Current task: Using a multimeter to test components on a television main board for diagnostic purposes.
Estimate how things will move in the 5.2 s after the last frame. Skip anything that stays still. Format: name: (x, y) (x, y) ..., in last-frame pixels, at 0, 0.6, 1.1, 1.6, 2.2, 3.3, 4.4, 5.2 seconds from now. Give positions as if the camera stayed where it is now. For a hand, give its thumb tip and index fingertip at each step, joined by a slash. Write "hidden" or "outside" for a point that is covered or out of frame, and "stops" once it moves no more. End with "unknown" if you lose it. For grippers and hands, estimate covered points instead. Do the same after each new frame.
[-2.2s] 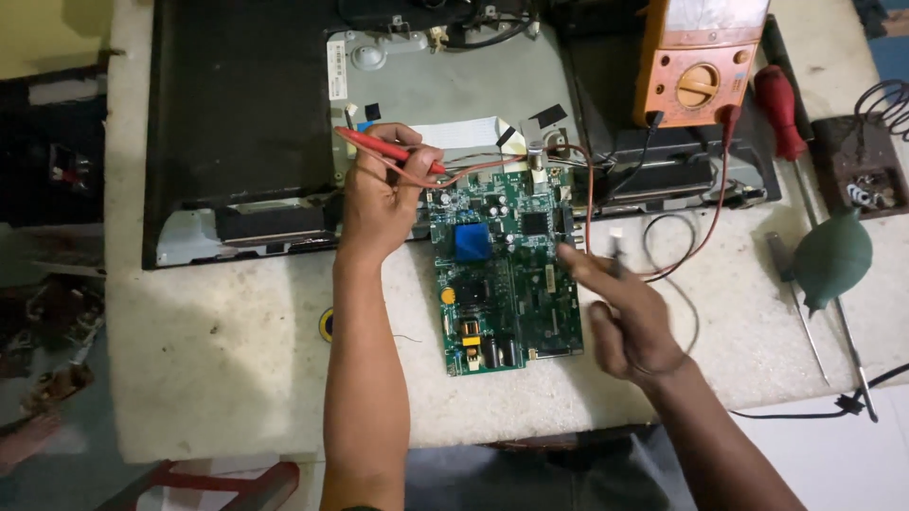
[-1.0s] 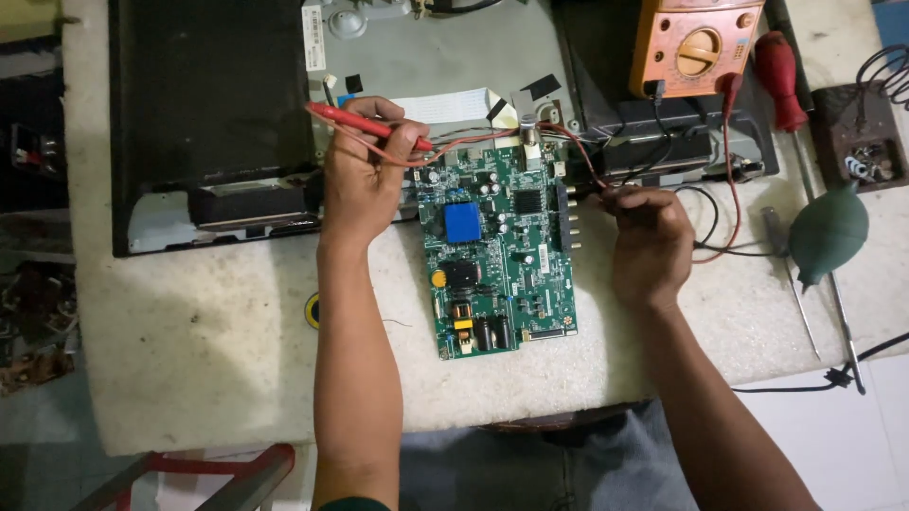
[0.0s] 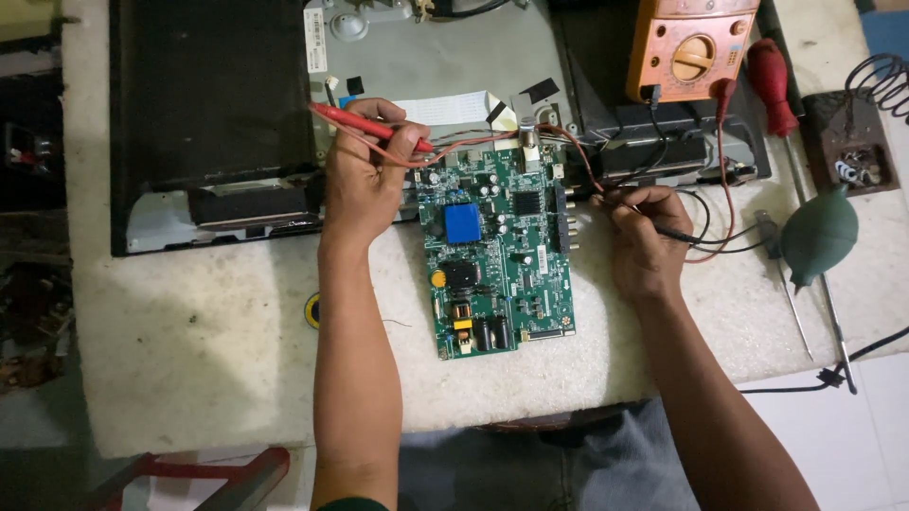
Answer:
red multimeter probe: (371, 126) (372, 127) (373, 126) (406, 121) (435, 125) (473, 132) (499, 118) (499, 118)
black multimeter probe: (659, 227) (657, 227) (657, 228) (619, 247) (548, 252) (542, 255) stops
left hand: (414, 128)/(400, 116) (414, 127)/(400, 116) (416, 128)/(400, 116) (445, 136)/(428, 114) (469, 145)/(460, 116) (493, 145)/(489, 122) (510, 143)/(510, 97) (507, 144)/(508, 107)
right hand: (612, 208)/(625, 198) (612, 207)/(625, 199) (610, 205)/(624, 197) (575, 236)/(601, 237) (528, 253)/(537, 245) (520, 241)/(523, 235) (520, 243)/(520, 236) (524, 248)/(525, 240)

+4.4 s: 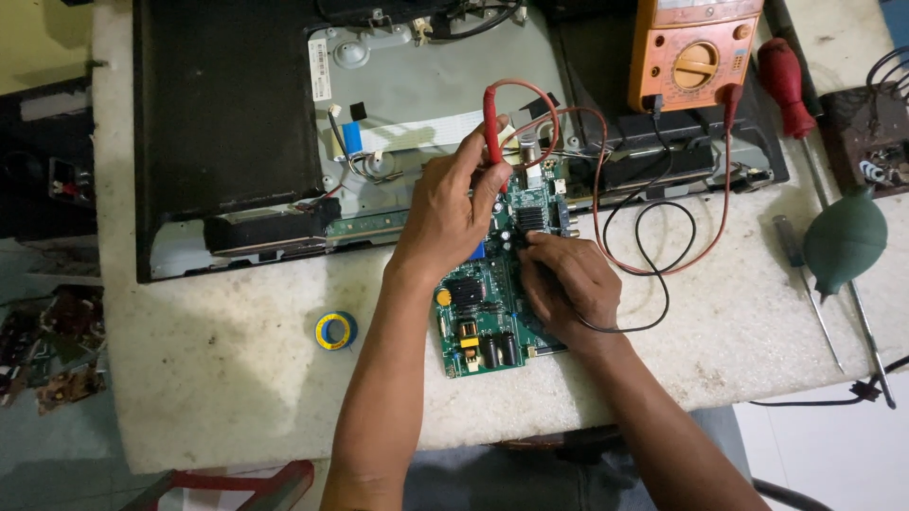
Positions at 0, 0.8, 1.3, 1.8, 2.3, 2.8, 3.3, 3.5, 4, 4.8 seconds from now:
red multimeter probe: (494, 139) (495, 138) (493, 144) (383, 114) (403, 120) (401, 123) (402, 121) stops
black multimeter probe: (545, 274) (548, 278) (552, 277) (730, 237) (739, 228) stops
left hand: (506, 163)/(505, 117) (504, 163)/(505, 126) (504, 166)/(504, 135) (414, 137)/(401, 99) (430, 143)/(412, 102) (427, 144)/(407, 102) (428, 144)/(411, 102) (429, 145)/(413, 104) (428, 147)/(412, 106) (432, 141)/(427, 111)
right hand: (523, 260)/(522, 253) (527, 265)/(527, 257) (526, 261)/(525, 251) (729, 220)/(716, 217) (688, 197)/(693, 202) stops

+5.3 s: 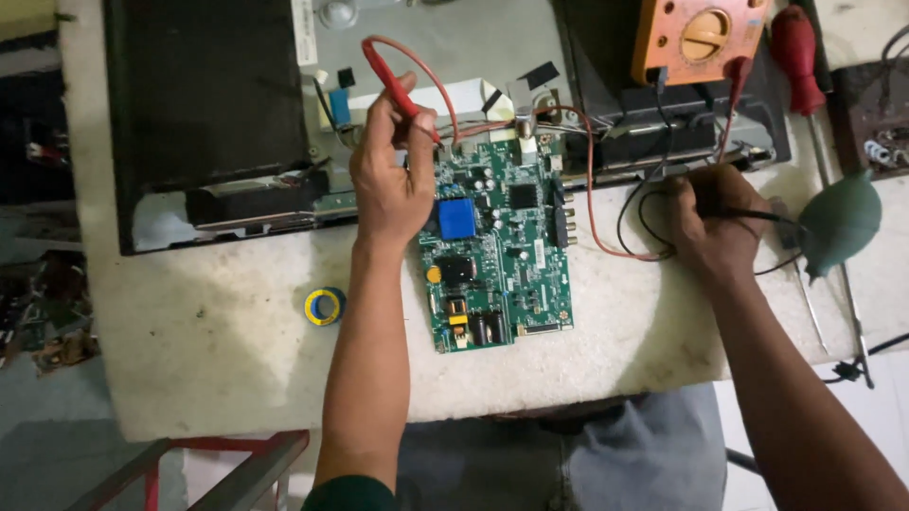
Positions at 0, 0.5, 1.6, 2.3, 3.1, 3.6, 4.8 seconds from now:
red multimeter probe: (401, 97) (423, 91) stops
left hand: (423, 124)/(414, 86) (444, 121)/(437, 86) (446, 128)/(440, 89) stops

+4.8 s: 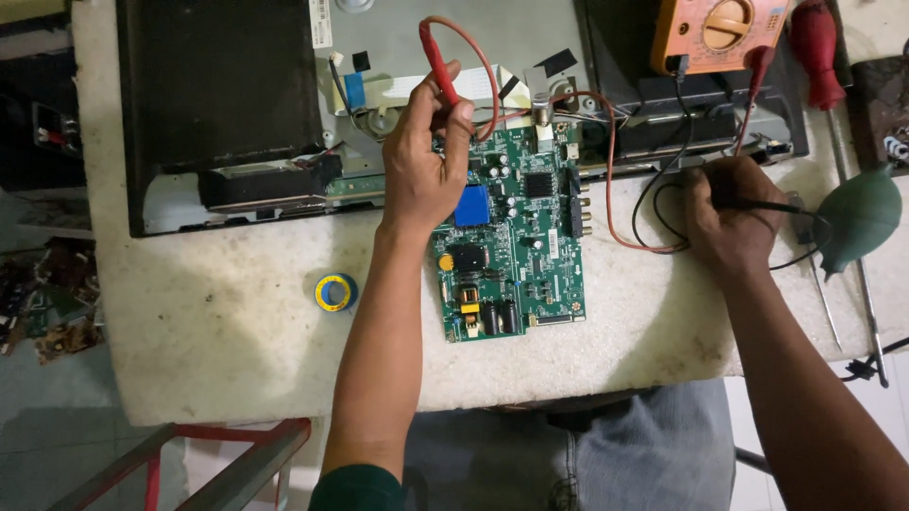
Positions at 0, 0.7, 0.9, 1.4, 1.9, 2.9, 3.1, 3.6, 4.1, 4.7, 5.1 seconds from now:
red multimeter probe: (443, 78) (440, 83) (439, 84) (440, 80) (439, 83) (439, 82) (435, 78) (407, 73) (398, 79) (417, 86) (426, 87)
black multimeter probe: (744, 203) (744, 206) (745, 205) (742, 206) (743, 205) (741, 208) (758, 213) (646, 244) (616, 243) (615, 245) (563, 220)
left hand: (463, 110)/(458, 71) (460, 112)/(455, 77) (459, 113)/(453, 76) (460, 111)/(453, 74) (459, 112)/(453, 73) (460, 111)/(454, 72) (458, 109)/(452, 71) (443, 100)/(436, 73) (441, 98)/(427, 76) (460, 105)/(442, 81) (470, 108)/(449, 81)
right hand: (697, 172)/(704, 177) (698, 174)/(700, 181) (695, 173)/(701, 183) (693, 174)/(697, 179) (695, 173)/(699, 178) (700, 172)/(701, 182) (732, 170)/(708, 188) (621, 213)/(629, 223) (597, 206)/(607, 198) (589, 210)/(604, 207) (534, 191)/(542, 186)

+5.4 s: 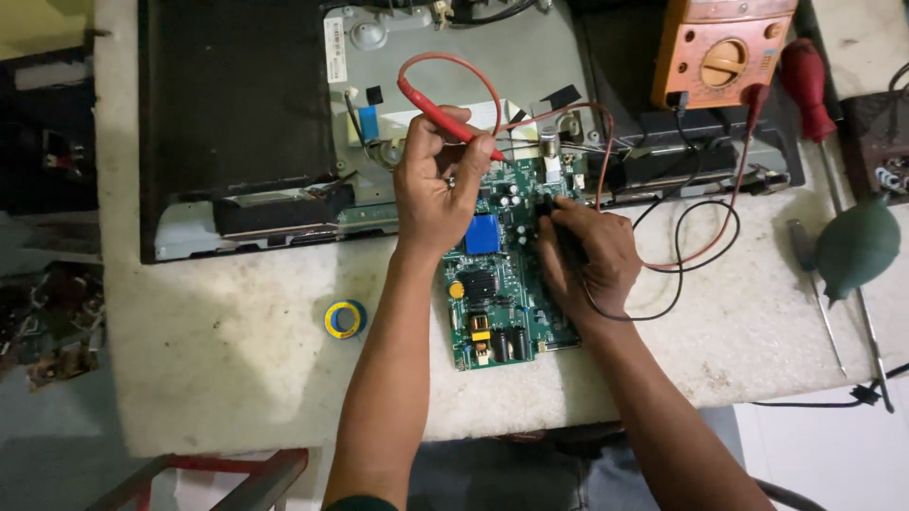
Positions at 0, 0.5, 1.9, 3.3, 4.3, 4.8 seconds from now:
black multimeter probe: (567, 247) (568, 242) (563, 240) (564, 241) (617, 221) (606, 220)
right hand: (543, 221)/(548, 218) (535, 212)/(543, 206) (536, 207)/(540, 205) (532, 212)/(541, 205) (600, 201)/(621, 199) (593, 198)/(613, 207)

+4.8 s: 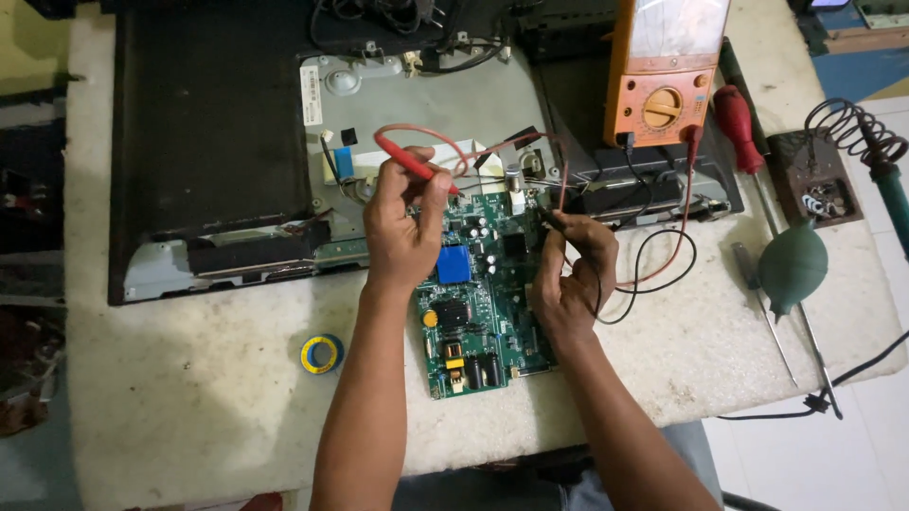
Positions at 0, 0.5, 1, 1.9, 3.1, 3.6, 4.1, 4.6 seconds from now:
red multimeter probe: (416, 165) (635, 280) (597, 178) (739, 244) (582, 258) (578, 259) stops
black multimeter probe: (568, 248) (575, 335) (516, 295) (414, 225) (431, 184) stops
left hand: (445, 181)/(437, 155) (573, 297)/(602, 258) (504, 215)/(507, 206) (444, 220)/(448, 208) (446, 188)/(451, 178) stops
right hand: (555, 229)/(573, 237) (603, 302)/(590, 224) (578, 172)/(524, 162) (725, 230)/(710, 231) (553, 232)/(558, 224) (556, 231)/(559, 225) (553, 230)/(554, 223) (549, 230)/(551, 224)

